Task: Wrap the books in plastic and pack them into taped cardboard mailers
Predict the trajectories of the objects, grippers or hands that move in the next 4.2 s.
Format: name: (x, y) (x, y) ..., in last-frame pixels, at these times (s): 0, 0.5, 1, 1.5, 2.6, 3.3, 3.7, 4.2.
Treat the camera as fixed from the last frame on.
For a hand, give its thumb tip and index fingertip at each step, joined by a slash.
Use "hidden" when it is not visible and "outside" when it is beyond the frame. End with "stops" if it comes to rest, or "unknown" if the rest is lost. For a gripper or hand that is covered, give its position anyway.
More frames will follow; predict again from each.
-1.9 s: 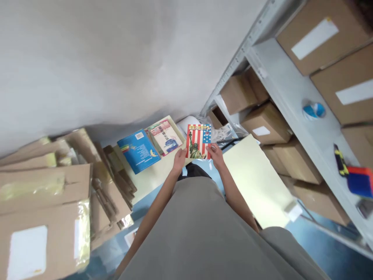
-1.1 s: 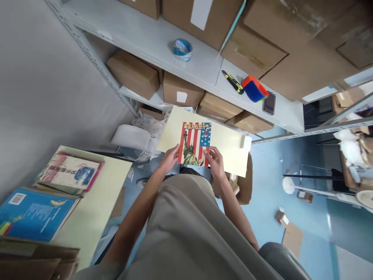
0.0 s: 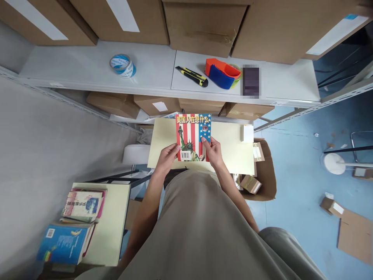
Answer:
left hand: (181, 145)/(184, 142) (190, 147)/(189, 142) (183, 148)/(182, 144) (187, 150)/(185, 145) (189, 148)/(189, 143) (181, 150)/(183, 147) (200, 159)/(198, 150) (181, 150)/(180, 146)
right hand: (202, 138)/(199, 139) (189, 147)/(192, 134) (208, 140)/(203, 140) (198, 146)/(199, 136) (205, 144)/(207, 132) unknown

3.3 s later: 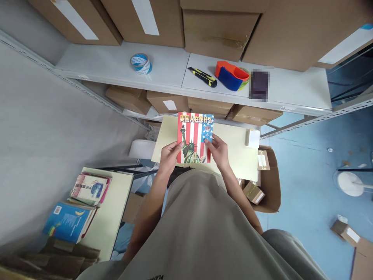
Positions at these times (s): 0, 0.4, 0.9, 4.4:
book with American flag cover: (195, 138) (195, 135) (197, 139) (180, 141)
left hand: (184, 143)/(186, 141) (202, 153)/(201, 145) (184, 143)/(184, 140) (187, 147)/(190, 147)

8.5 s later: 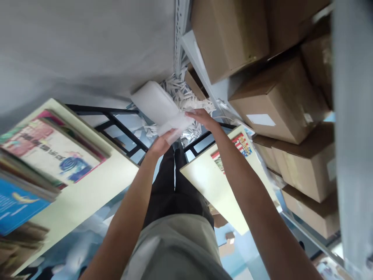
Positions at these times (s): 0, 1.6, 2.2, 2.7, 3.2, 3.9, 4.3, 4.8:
book with American flag cover: (232, 152) (232, 152) (232, 152) (232, 152) (233, 153) (268, 213) (245, 206) (243, 207)
translucent white foam wrap sheet: (174, 124) (245, 195) (218, 174) (209, 170) (207, 169) (207, 169) (211, 172) (212, 174)
left hand: (173, 130)/(177, 129) (254, 233)/(265, 226) (226, 209)/(235, 196) (226, 199)/(232, 188) (231, 155)/(230, 148) (271, 217)/(261, 206) (247, 208)/(241, 201) (243, 208)/(240, 205)
right hand: (183, 114)/(187, 118) (303, 260)/(290, 241) (251, 223)/(248, 222) (231, 201)/(236, 192) (228, 203)/(238, 195) (248, 213)/(244, 204) (252, 218)/(248, 215) (252, 217)/(249, 215)

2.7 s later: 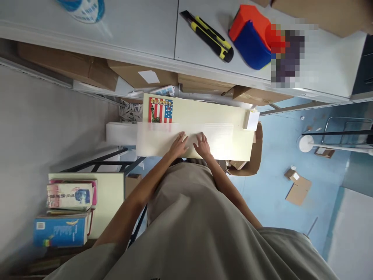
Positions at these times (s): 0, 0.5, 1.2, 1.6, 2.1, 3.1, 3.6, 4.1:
book with American flag cover: (160, 113) (162, 114) (215, 127) (217, 138) stops
translucent white foam wrap sheet: (182, 139) (183, 140) (183, 140) (189, 140) (192, 140) (190, 139) (190, 139) (194, 139)
left hand: (186, 146)/(187, 136) (160, 117)/(155, 113) (211, 128)/(207, 128) (215, 138)/(211, 138) (219, 141)/(217, 141) (217, 141)/(215, 141) (215, 142)/(214, 141) (222, 143)/(212, 138)
right hand: (196, 144)/(197, 135) (200, 147)/(203, 136) (219, 141)/(216, 138) (236, 142)/(233, 142) (237, 141)/(236, 141) (238, 140)/(236, 140) (229, 142)/(227, 142) (228, 143)/(222, 140)

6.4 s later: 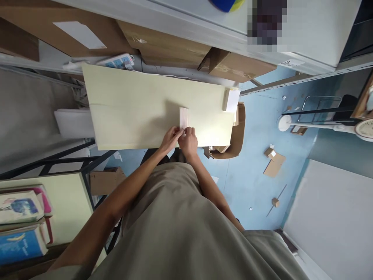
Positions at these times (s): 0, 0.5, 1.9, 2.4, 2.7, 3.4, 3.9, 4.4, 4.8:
book with American flag cover: (184, 122) (179, 126) (156, 128) (146, 119) (166, 108) (186, 120) stops
translucent white foam wrap sheet: (178, 124) (173, 127) (155, 128) (146, 119) (166, 108) (186, 120) stops
left hand: (181, 131)/(182, 130) (170, 129)/(171, 130) (143, 130)/(141, 128) (135, 125)/(133, 121) (148, 110)/(147, 105) (180, 121)/(180, 117) (157, 1)/outside (144, 35)/(152, 16) (164, 114)/(164, 111)
right hand: (183, 132)/(183, 132) (167, 142)/(167, 133) (158, 130)/(163, 128) (144, 120)/(147, 118) (169, 107)/(175, 109) (200, 118)/(200, 116) outside outside (172, 42)/(165, 3)

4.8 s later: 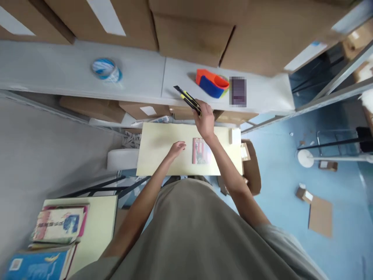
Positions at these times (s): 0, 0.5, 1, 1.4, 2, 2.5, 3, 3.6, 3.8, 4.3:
yellow and black utility knife: (189, 100) (206, 160) (194, 147) (193, 143) (194, 148) (193, 161) (193, 175) (179, 104) (171, 79) (174, 82)
left hand: (187, 145)/(186, 144) (195, 165)/(196, 161) (188, 154)/(190, 145) (188, 154)/(191, 143) (189, 155)/(191, 145) (190, 158)/(190, 144) (186, 157)/(190, 145) (178, 128)/(180, 116) (168, 114)/(168, 97) (179, 137)/(183, 132)
right hand: (195, 111)/(193, 101) (203, 163)/(206, 158) (196, 150)/(196, 144) (194, 146)/(195, 139) (195, 152)/(195, 146) (195, 166)/(194, 160) (195, 179)/(193, 174) (180, 114)/(183, 104) (174, 90)/(176, 81) (183, 101)/(183, 96)

